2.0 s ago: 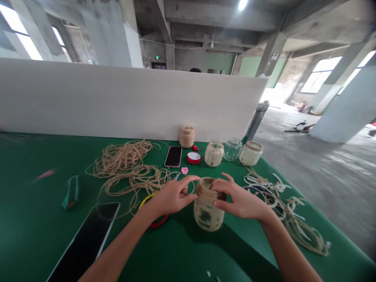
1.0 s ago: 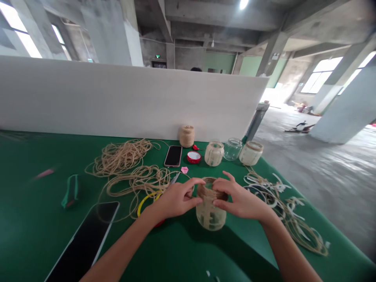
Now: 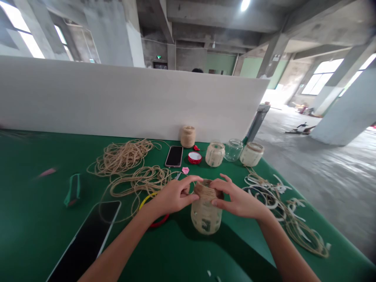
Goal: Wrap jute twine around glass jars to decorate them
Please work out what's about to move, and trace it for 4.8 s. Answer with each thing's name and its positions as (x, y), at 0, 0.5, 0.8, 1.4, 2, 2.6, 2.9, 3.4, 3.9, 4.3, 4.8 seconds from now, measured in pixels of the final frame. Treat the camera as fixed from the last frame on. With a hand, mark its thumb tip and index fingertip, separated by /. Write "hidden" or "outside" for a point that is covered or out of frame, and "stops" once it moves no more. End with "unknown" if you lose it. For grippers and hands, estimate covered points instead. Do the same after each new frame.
glass jar with tape strips and twine-wrapped neck: (207, 208) (210, 210) (212, 210) (213, 209) (213, 209) (215, 210) (207, 205) (202, 207) stops
left hand: (198, 197)/(202, 181) (204, 201)/(207, 188) (208, 203)/(210, 187) (201, 195)/(205, 181) (200, 195)/(205, 182) (204, 201)/(205, 190) (201, 203)/(205, 188) (194, 200)/(199, 187) (197, 204)/(200, 195) (196, 203)/(200, 192) (196, 203)/(196, 196)
right hand: (212, 203)/(210, 195) (210, 200)/(213, 199) (212, 201)/(217, 200) (216, 200)/(222, 200) (217, 199)/(223, 199) (213, 200)/(215, 200) (212, 203)/(219, 202) (211, 205)/(209, 198) (225, 177)/(220, 161) (225, 178)/(216, 176) (199, 202)/(207, 196)

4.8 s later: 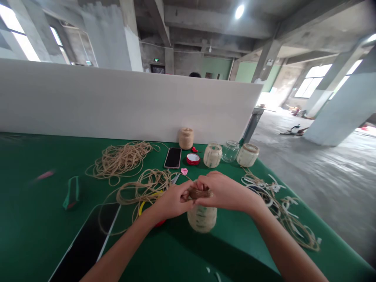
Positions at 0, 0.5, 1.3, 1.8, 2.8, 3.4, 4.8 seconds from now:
glass jar with tape strips and twine-wrapped neck: (202, 207) (203, 190) (193, 173) (193, 174) (196, 175) stops
loosely coiled length of jute twine: (145, 188) (145, 189) (152, 186) (153, 186) (153, 183) stops
left hand: (195, 202)/(196, 195) (197, 185)/(194, 180) (190, 167)/(194, 158) (190, 166)/(194, 160) (188, 166)/(193, 158) (192, 170)/(196, 162) (279, 234)/(288, 214)
right hand: (198, 201)/(206, 196) (202, 187)/(202, 183) (197, 171)/(195, 168) (198, 172)/(197, 169) (200, 172)/(207, 172) (197, 172)/(204, 171) (201, 172)/(205, 171)

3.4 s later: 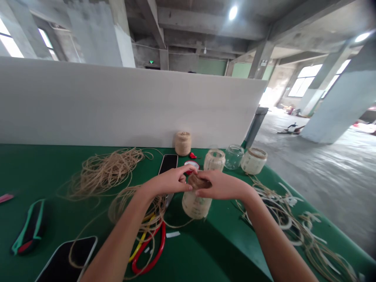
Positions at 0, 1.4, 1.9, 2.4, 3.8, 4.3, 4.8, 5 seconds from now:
loosely coiled length of jute twine: (137, 210) (139, 209) (139, 209) (139, 209) (145, 208) (150, 206) (151, 210) (150, 210)
left hand: (191, 189)/(196, 176) outside/(344, 268) unknown
right hand: (198, 192)/(206, 189) (202, 191)/(208, 189) (203, 191)/(209, 189) (204, 189)/(211, 188) (211, 192)/(215, 189) (204, 190)/(201, 187) (208, 191)/(213, 188) (209, 193)/(212, 189)

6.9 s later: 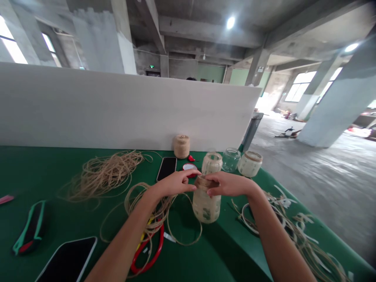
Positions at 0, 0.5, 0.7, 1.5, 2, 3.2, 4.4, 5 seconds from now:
left hand: (196, 188)/(201, 174) (205, 193)/(207, 180) (206, 194)/(206, 182) (203, 193)/(205, 183) (197, 187)/(199, 177) (197, 191)/(201, 179) stops

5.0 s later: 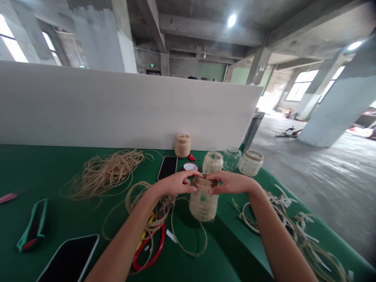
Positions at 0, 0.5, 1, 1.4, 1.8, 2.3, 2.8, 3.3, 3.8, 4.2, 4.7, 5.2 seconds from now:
glass jar with tape strips and twine-wrapped neck: (204, 198) (204, 199) (205, 199) (195, 196) (196, 196) (197, 196) (199, 196) (200, 197) (203, 198) (204, 198) (206, 199) (208, 199)
left hand: (198, 190)/(202, 178) (199, 190)/(202, 181) (201, 193)/(202, 179) (193, 190)/(198, 179) (193, 188)/(198, 175) (200, 188)/(199, 179) (192, 186)/(196, 173) (194, 187)/(198, 177) (195, 189)/(198, 174) (194, 189)/(198, 173) (202, 193)/(202, 181) (195, 189)/(198, 175)
right hand: (211, 192)/(211, 191) (211, 195)/(212, 190) (206, 194)/(210, 192) (203, 193)/(204, 190) (205, 193)/(205, 190) (201, 190)/(201, 186) (206, 191)/(204, 187) (206, 193)/(208, 190) (207, 191)/(209, 190) (210, 193)/(213, 189) (207, 193)/(208, 191) (210, 192)/(213, 190)

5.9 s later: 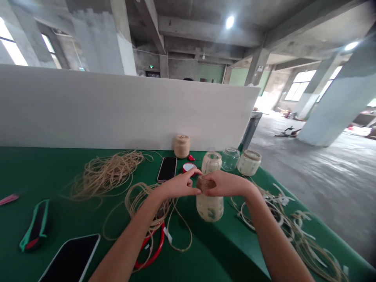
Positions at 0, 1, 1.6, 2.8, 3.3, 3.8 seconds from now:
glass jar with tape strips and twine-wrapped neck: (210, 199) (197, 199) (197, 198) (202, 201) (205, 202) (206, 202)
left hand: (201, 192)/(202, 177) (191, 184)/(194, 174) (191, 181)/(193, 174) (195, 187)/(198, 173) (202, 192)/(202, 183) (196, 189)/(198, 177)
right hand: (208, 193)/(214, 190) (204, 196)/(205, 190) (205, 194)/(202, 189) (206, 195)/(212, 189) (206, 196)/(212, 191) (208, 195)/(215, 188)

